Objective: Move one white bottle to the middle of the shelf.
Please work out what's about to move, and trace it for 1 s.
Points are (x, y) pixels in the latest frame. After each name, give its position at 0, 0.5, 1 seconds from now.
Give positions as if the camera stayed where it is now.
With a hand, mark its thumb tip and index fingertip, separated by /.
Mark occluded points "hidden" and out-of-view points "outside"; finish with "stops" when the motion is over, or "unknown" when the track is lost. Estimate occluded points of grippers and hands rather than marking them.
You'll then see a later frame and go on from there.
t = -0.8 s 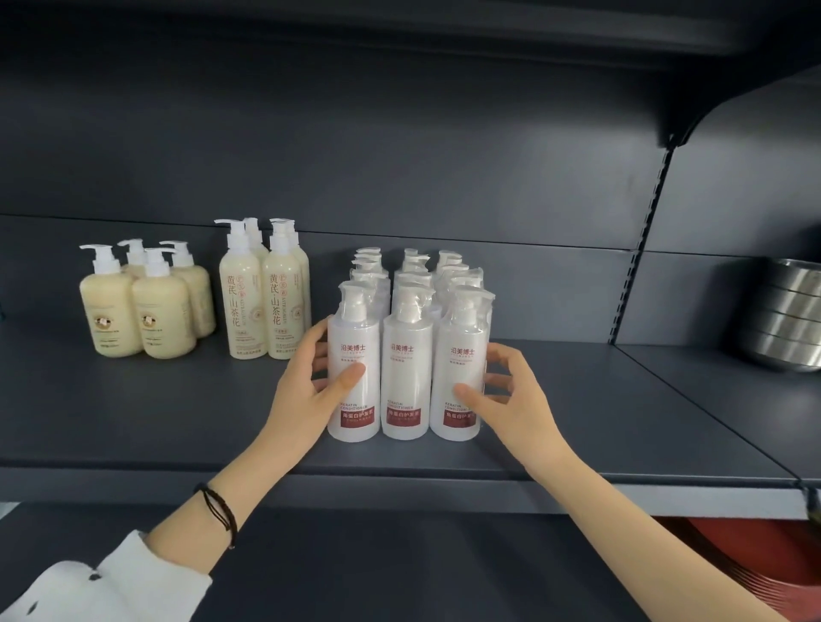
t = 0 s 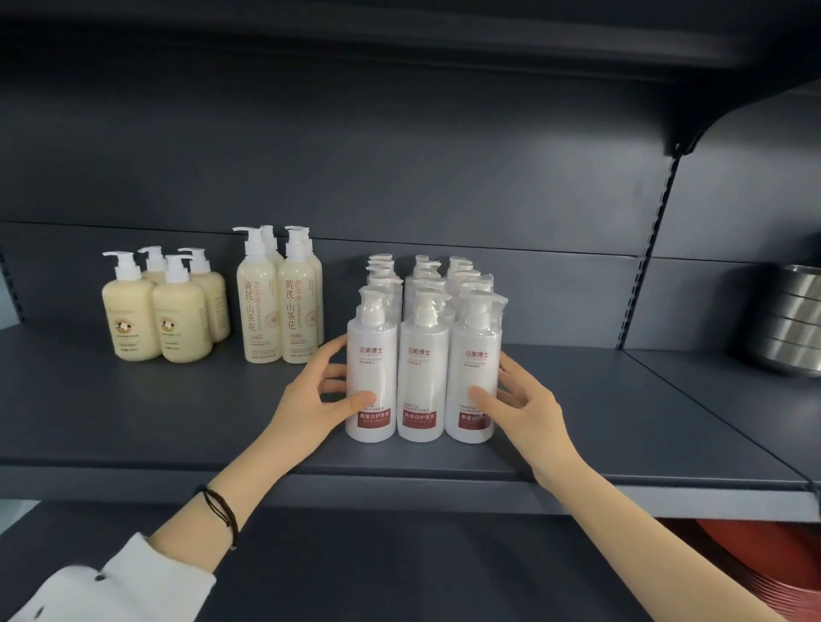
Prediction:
left hand: (373, 395)/(352, 335) (358, 417)/(351, 361) (305, 418)/(304, 395)
right hand: (471, 391)/(482, 346) (474, 389)/(489, 352) (450, 410)/(457, 403)

